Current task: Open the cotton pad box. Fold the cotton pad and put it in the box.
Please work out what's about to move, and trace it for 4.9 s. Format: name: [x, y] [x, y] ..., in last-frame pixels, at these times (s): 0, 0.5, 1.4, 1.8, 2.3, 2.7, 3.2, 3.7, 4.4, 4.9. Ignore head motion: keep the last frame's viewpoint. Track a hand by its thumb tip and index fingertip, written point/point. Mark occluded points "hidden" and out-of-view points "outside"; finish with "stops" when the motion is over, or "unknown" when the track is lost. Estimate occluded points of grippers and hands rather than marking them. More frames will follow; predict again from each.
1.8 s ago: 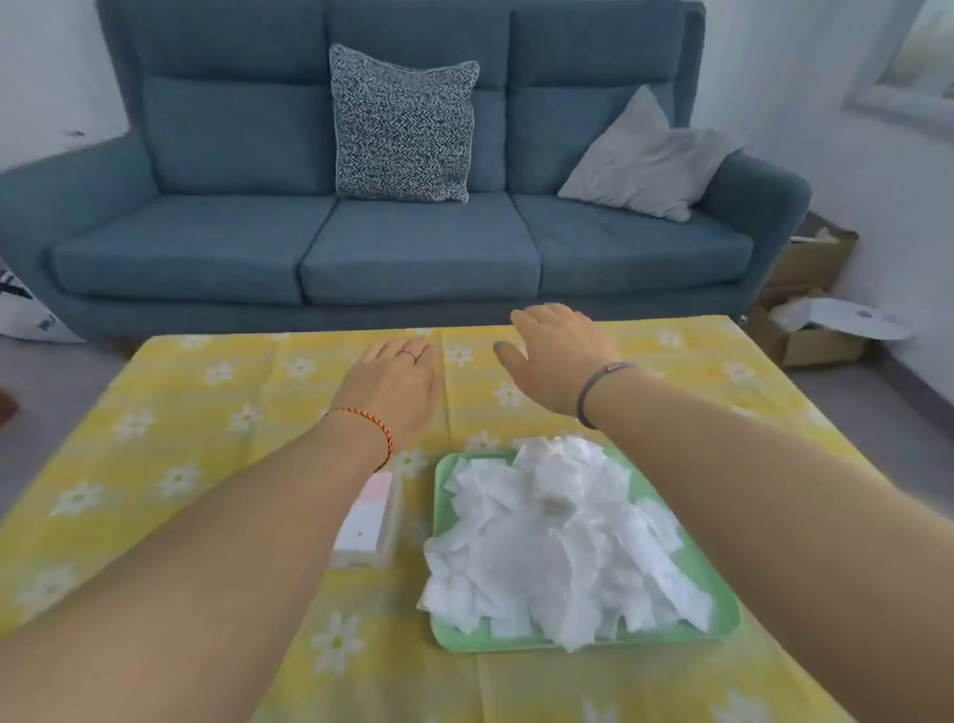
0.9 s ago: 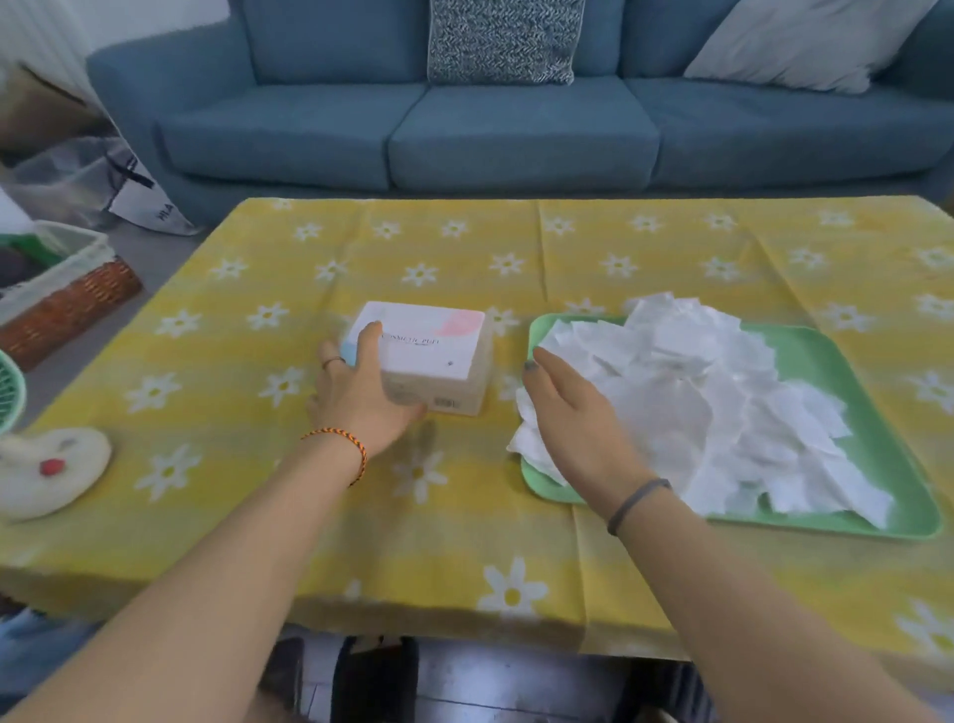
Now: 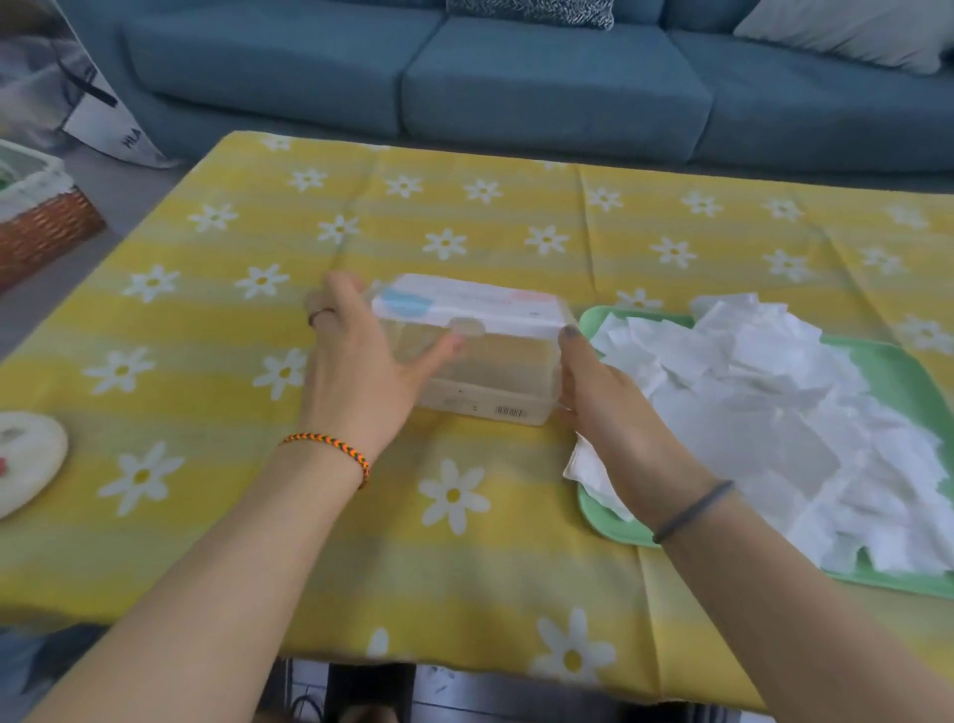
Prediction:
clear plastic box with hinged lid: [474, 352] [474, 337] [454, 351] stops
stack of white cotton pads: hidden hidden hidden [736, 431] [733, 383] [669, 396] [683, 385] [684, 375] [648, 352] [680, 360]
left hand: [460, 334]/[372, 296] [434, 322]/[400, 285] [593, 416]/[610, 407] [699, 421]/[705, 404] [708, 368]/[712, 370] [645, 377]/[668, 366] [654, 340]/[691, 365] [670, 362]/[670, 340] [634, 346]/[664, 334] [658, 326]/[701, 335]
right hand: [556, 330]/[518, 360] [564, 344]/[515, 380] [697, 437]/[686, 418] [817, 436]/[819, 412] [791, 407]/[784, 391] [757, 440]/[748, 428] [755, 384]/[759, 373] [713, 382]/[716, 381] [754, 419]/[723, 386] [794, 330]/[777, 308]

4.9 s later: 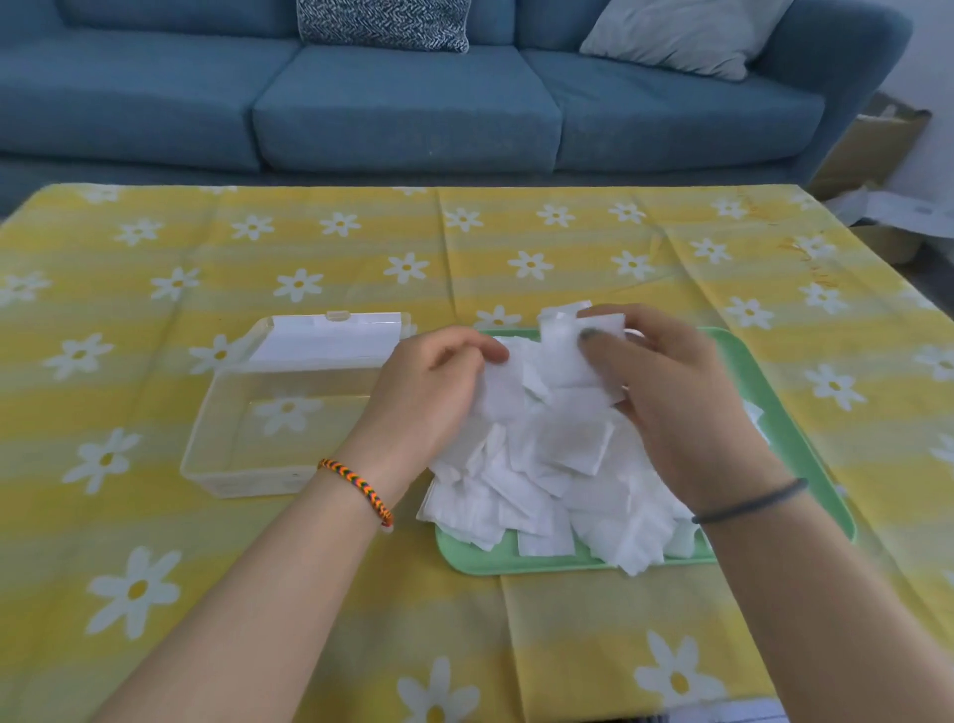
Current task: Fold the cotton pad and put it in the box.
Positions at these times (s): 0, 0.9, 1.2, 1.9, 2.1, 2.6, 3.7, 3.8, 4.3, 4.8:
stack of white cotton pads: [499, 386] [507, 388] [490, 370] [501, 361] [490, 361] [485, 361] [499, 383] [509, 389] [529, 377] [508, 360]
white cotton pad: [578, 349] [539, 355] [527, 342] hidden hidden hidden hidden hidden hidden hidden
white cotton pad: hidden hidden hidden hidden hidden [572, 428] [541, 362] [542, 371] hidden hidden
left hand: [474, 355]/[515, 359] [491, 389]/[508, 354] [468, 369]/[479, 339] [479, 351]/[488, 338] [462, 355]/[455, 323] [464, 375]/[493, 344] [492, 338]/[506, 358] [502, 354]/[501, 375] [507, 353]/[493, 378] [483, 337]/[478, 359]
right hand: [591, 343]/[576, 324] [568, 357]/[564, 346] [544, 355]/[559, 338] [532, 369]/[538, 365] [592, 369]/[586, 360] [598, 423]/[584, 426] [562, 362]/[541, 353] [560, 366]/[534, 356] [561, 362]/[544, 345] [615, 334]/[628, 319]

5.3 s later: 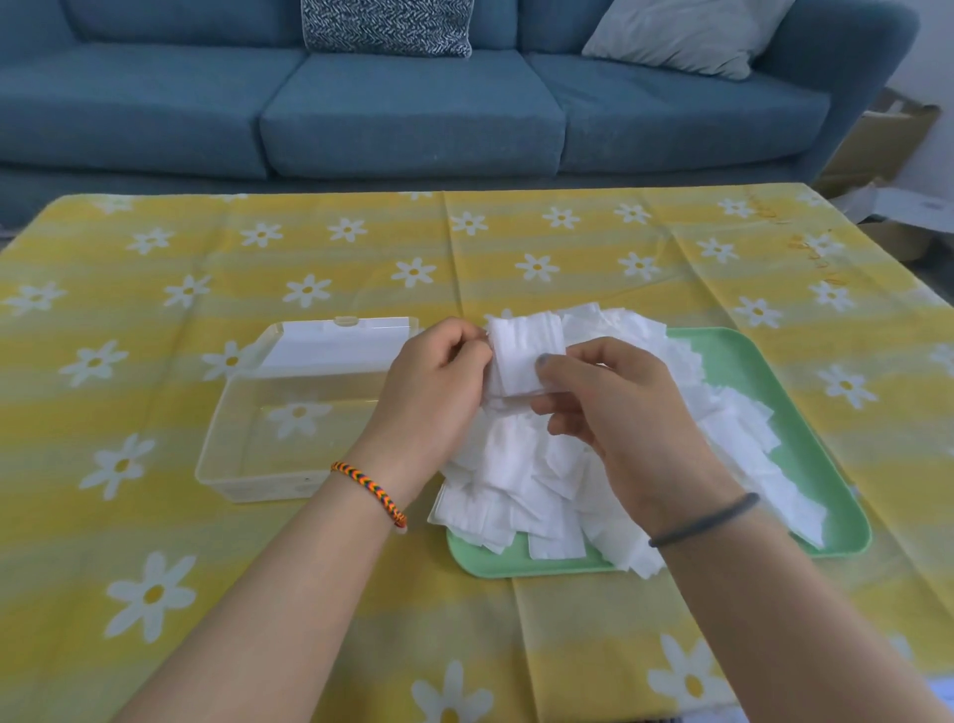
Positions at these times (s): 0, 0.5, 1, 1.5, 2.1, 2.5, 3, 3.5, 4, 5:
stack of white cotton pads: [519, 359] [521, 357] [508, 389] [507, 367] [454, 365] [478, 376] [483, 373] [444, 356] [442, 357] [509, 379]
left hand: [485, 345]/[494, 363] [508, 347]/[495, 366] [492, 329]/[503, 365] [491, 356]/[492, 358] [425, 365]/[459, 342] [452, 368]/[499, 353] [469, 362]/[480, 342] [406, 348]/[428, 341] [415, 370]/[446, 341] [497, 366]/[507, 338]
right hand: [543, 362]/[549, 367] [539, 353]/[554, 342] [563, 355]/[559, 346] [528, 361]/[523, 353] [532, 436]/[516, 405] [531, 357]/[530, 317] [509, 354]/[522, 317] [516, 457]/[472, 445] [521, 375]/[527, 390] [536, 363]/[539, 361]

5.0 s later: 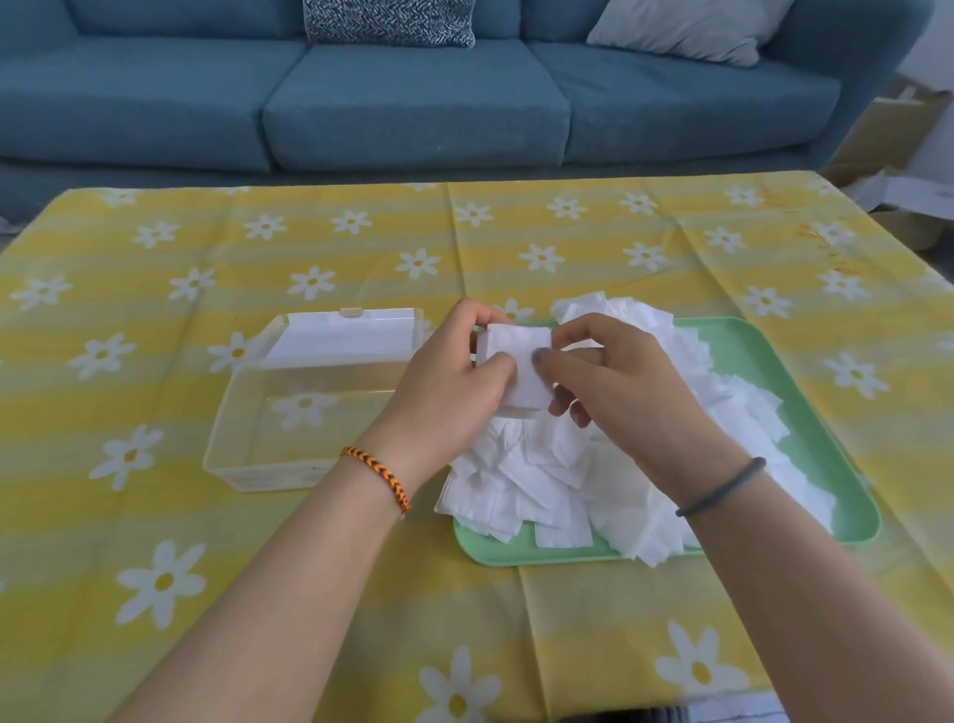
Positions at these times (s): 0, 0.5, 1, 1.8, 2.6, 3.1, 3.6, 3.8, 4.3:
stack of white cotton pads: [516, 368] [499, 363] [492, 362] [540, 368] [529, 360] [510, 354] [494, 357] [499, 365] [511, 361]
white cotton pad: hidden hidden hidden hidden hidden hidden [581, 363] [565, 317] hidden
left hand: [503, 355]/[514, 326] [468, 341]/[485, 325] [462, 361]/[491, 322] [530, 328]/[531, 358] [522, 354]/[502, 323] [484, 359]/[502, 347] [483, 377]/[505, 327] [486, 382]/[517, 330] [503, 352]/[520, 344]
right hand: [543, 351]/[545, 350] [549, 456]/[555, 413] [603, 410]/[573, 391] [554, 351]/[556, 322] [556, 350]/[563, 331] [567, 449]/[545, 417] [608, 360]/[590, 354] [572, 332]/[568, 295] [526, 354]/[540, 314]

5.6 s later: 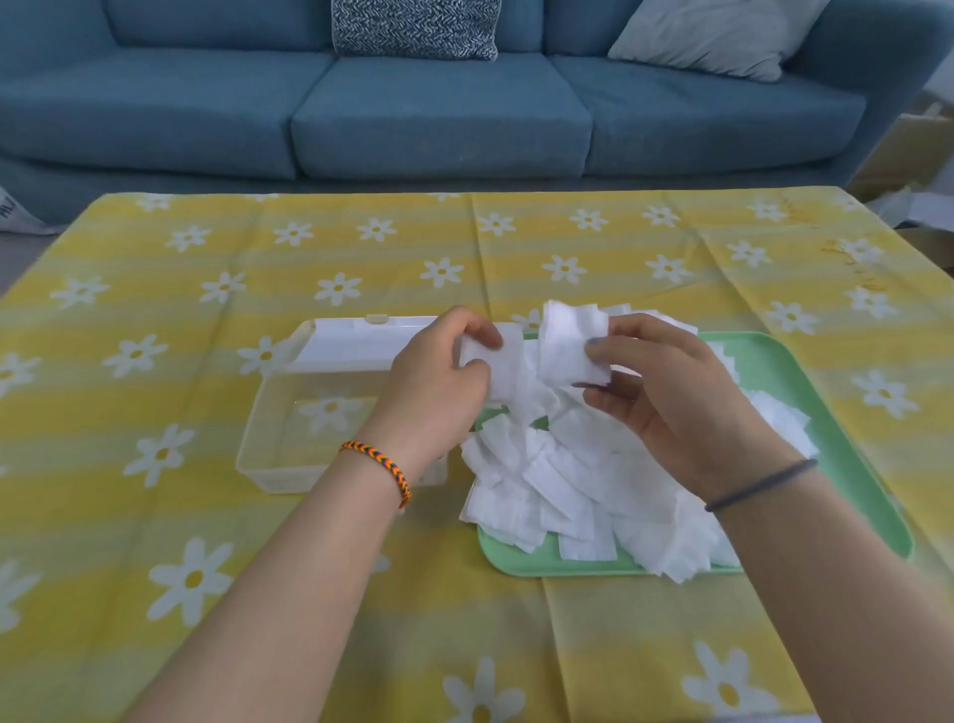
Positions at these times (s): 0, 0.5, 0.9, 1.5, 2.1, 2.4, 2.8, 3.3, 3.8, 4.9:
stack of white cotton pads: [495, 362] [533, 359] [510, 354] [509, 357] [530, 378] [540, 360] [518, 358] [517, 359] [534, 382] [527, 361]
left hand: [468, 365]/[504, 341] [534, 343]/[528, 336] [471, 346]/[491, 331] [498, 368]/[509, 324] [500, 351]/[540, 344] [534, 340]/[538, 352] [487, 348]/[485, 322] [501, 367]/[516, 341] [515, 347]/[550, 346] [502, 358]/[520, 345]
right hand: [588, 352]/[592, 341] [556, 362]/[561, 350] [572, 449]/[559, 439] [581, 454]/[597, 464] [574, 348]/[596, 354] [562, 358]/[566, 351] [583, 437]/[583, 421] [590, 440]/[601, 451] [577, 345]/[580, 341] [605, 402]/[605, 411]

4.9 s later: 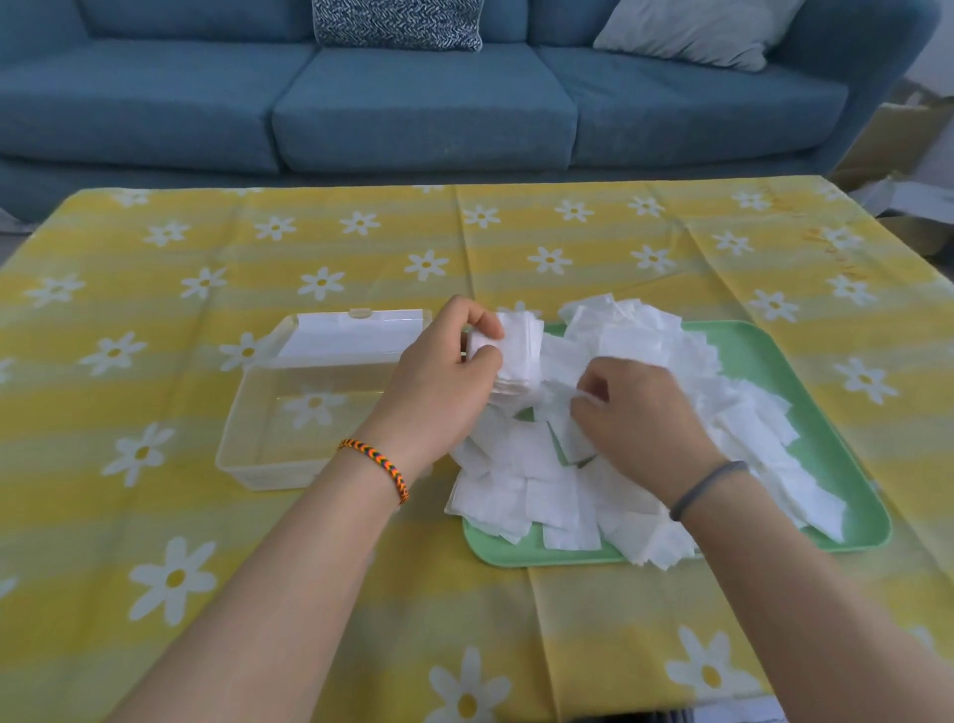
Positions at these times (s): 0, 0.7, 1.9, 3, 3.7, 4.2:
left hand: [483, 349]/[501, 336] [501, 325]/[476, 346] [462, 352]/[489, 325] [461, 327]/[456, 313] [466, 348]/[486, 331] [490, 314]/[493, 342]
right hand: [588, 392]/[588, 401] [541, 343]/[549, 340] [572, 427]/[558, 422] [518, 426]/[521, 411] [599, 367]/[603, 341] [521, 344]/[540, 323]

